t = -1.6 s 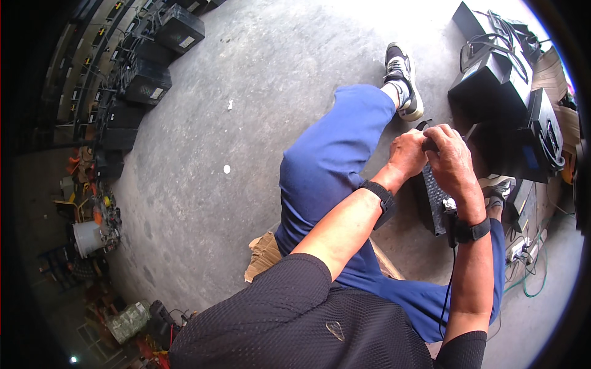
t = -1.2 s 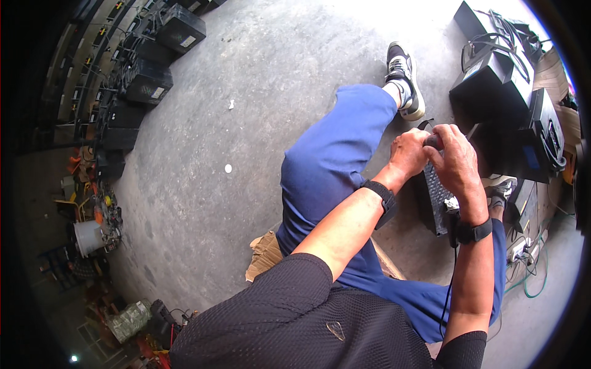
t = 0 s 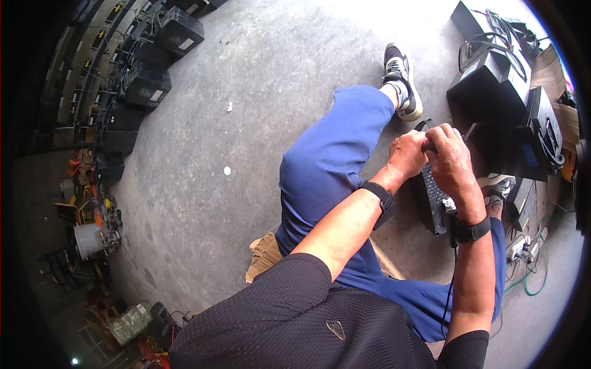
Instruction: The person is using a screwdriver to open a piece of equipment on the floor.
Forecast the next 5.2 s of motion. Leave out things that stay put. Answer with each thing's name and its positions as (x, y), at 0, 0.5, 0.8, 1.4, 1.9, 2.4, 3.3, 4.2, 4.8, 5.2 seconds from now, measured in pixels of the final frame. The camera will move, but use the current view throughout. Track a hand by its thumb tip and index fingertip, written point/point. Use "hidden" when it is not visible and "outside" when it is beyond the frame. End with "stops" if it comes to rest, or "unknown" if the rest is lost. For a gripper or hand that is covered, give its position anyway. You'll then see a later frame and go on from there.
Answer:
left hand: (428, 149)/(428, 144) (425, 147)/(425, 141) (426, 147)/(426, 142) (426, 145)/(424, 141) (428, 146)/(426, 142) (426, 143)/(423, 138) (422, 162)/(410, 141) (423, 166)/(410, 141) unknown

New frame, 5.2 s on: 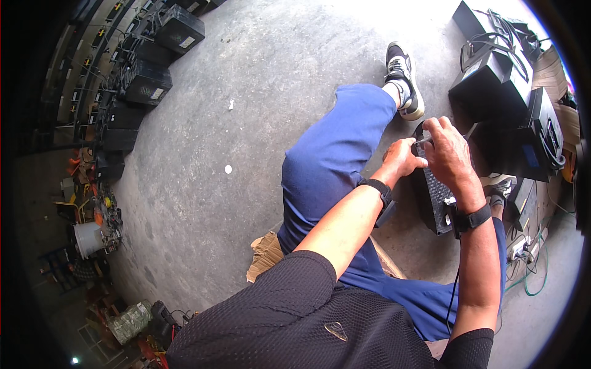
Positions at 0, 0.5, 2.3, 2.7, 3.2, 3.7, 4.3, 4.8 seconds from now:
black-handled screwdriver: (428, 140) (425, 138) (419, 137) (423, 139) (421, 138) (425, 140) (443, 142) (458, 149)
right hand: (430, 143)/(428, 129) (424, 138)/(434, 128) (425, 142)/(425, 128) (424, 142)/(426, 127) (422, 142)/(423, 128) (422, 147)/(428, 133) (442, 148)/(449, 132) (463, 154)/(473, 140)

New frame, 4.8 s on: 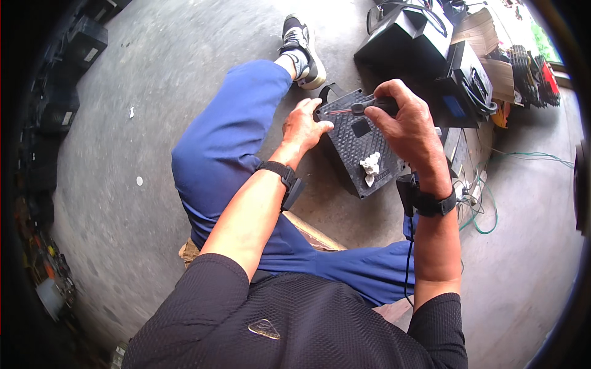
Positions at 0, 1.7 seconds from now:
black-handled screwdriver: (364, 108) (367, 147)
left hand: (330, 128)/(317, 104) (458, 70)/(457, 64)
right hand: (371, 112)/(380, 96) (380, 148)/(376, 148)

